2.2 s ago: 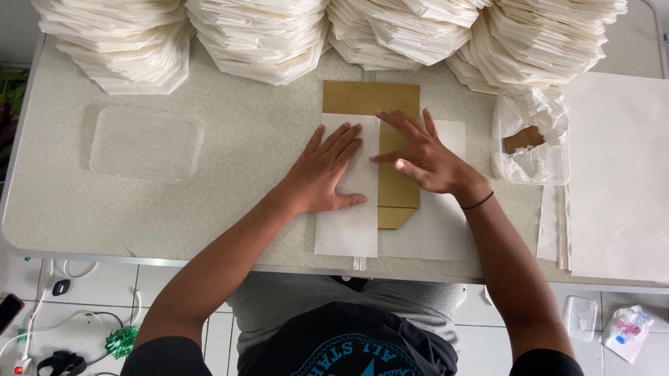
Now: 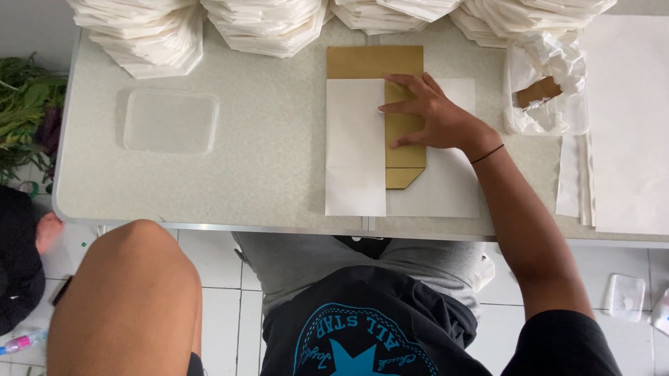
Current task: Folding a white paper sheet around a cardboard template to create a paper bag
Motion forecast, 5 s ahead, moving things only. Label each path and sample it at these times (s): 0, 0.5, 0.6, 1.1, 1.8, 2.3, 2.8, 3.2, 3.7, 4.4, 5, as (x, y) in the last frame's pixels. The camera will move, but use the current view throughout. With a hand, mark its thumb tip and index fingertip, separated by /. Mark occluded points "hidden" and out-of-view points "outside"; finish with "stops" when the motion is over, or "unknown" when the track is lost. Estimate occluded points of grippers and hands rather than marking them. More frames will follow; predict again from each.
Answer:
right hand: (392, 149)/(381, 114) (392, 145)/(379, 114) (394, 142)/(381, 118) (392, 142)/(380, 120) (393, 143)/(385, 85) (469, 76)/(491, 27) (510, 120)/(538, 90) (503, 117)/(525, 100) (535, 101)/(603, 58) (542, 109)/(552, 50) (378, 179)/(373, 124)

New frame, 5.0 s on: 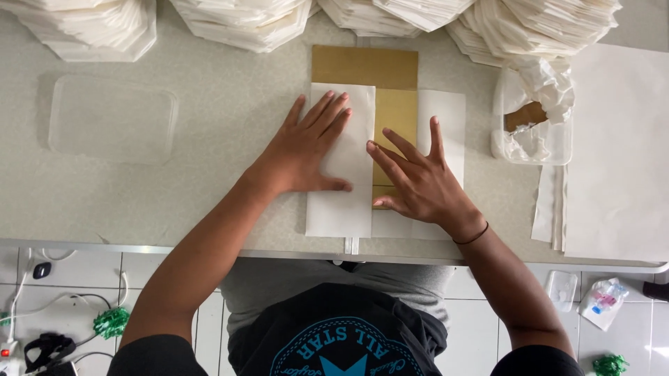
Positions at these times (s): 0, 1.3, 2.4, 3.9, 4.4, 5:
right hand: (369, 207)/(366, 147) (433, 160)/(458, 119) (523, 126)/(569, 120) (521, 136)/(435, 130) (385, 184)/(373, 158) (392, 184)/(369, 165)

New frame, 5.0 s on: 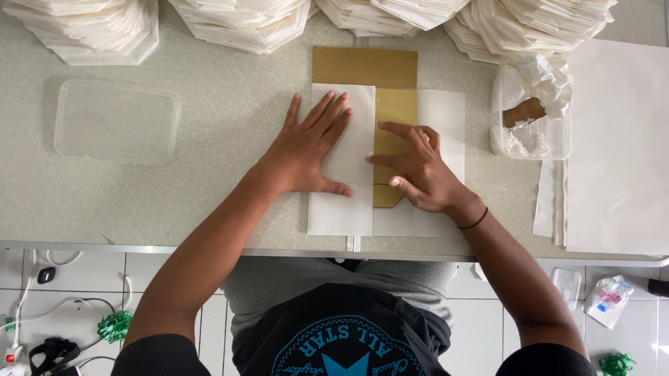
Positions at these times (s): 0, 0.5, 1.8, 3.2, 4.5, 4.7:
right hand: (391, 181)/(368, 164) (390, 180)/(370, 169) (399, 196)/(369, 192) (382, 203)/(371, 178) (397, 212)/(371, 206) (391, 200)/(373, 190)

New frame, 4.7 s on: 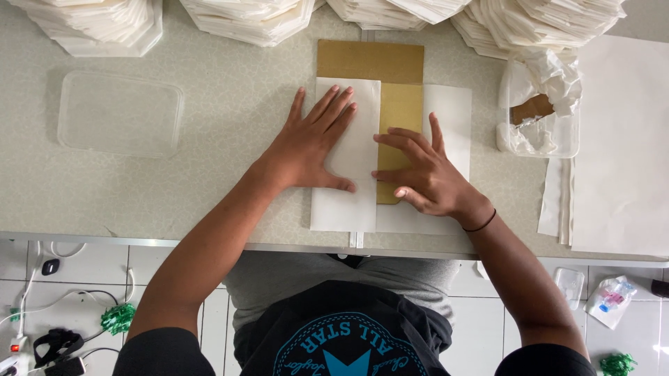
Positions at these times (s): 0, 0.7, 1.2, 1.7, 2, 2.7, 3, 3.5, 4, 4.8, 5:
left hand: (358, 192)/(357, 107) (357, 193)/(355, 106) (350, 186)/(350, 99) stops
right hand: (395, 197)/(377, 186) (403, 202)/(372, 191) (375, 218)/(366, 177) (390, 223)/(365, 195) (387, 220)/(364, 195) (395, 225)/(363, 207) (384, 219)/(368, 185) (384, 220)/(364, 188) (383, 232)/(370, 190) (366, 239)/(366, 194) (375, 246)/(367, 211)

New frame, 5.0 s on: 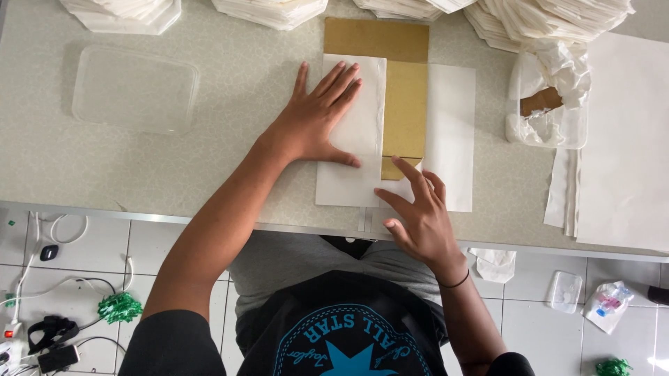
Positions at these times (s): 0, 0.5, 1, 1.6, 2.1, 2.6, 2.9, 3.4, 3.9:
right hand: (386, 223)/(377, 193) (384, 220)/(375, 192) (379, 216)/(376, 187) (374, 220)/(374, 183) (381, 231)/(377, 192) (371, 241)/(376, 206) (378, 209)/(378, 170) (356, 245)/(369, 198) (362, 229)/(375, 190)

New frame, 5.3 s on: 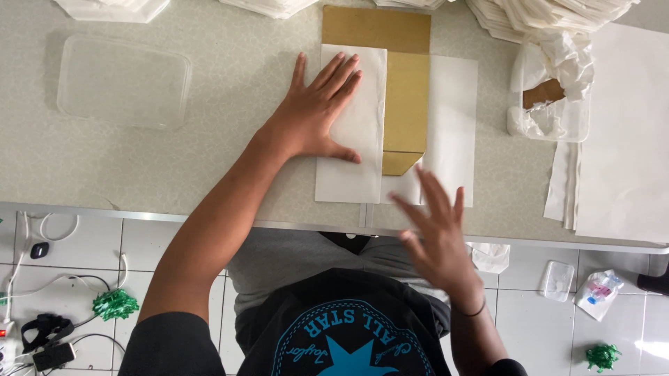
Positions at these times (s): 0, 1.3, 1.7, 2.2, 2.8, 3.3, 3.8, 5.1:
left hand: (363, 165)/(359, 72) (370, 164)/(363, 79) (371, 159)/(363, 79) (369, 155)/(363, 79) (368, 153)/(364, 78) (366, 135)/(362, 76) (362, 120)/(359, 78) (296, 42)/(303, 21)
right hand: (401, 230)/(391, 195) (392, 109)/(407, 56) (378, 122)/(392, 63) (380, 116)/(390, 57) (385, 100)/(391, 41) (381, 104)/(384, 45) (391, 113)/(389, 51) (393, 121)/(398, 57)

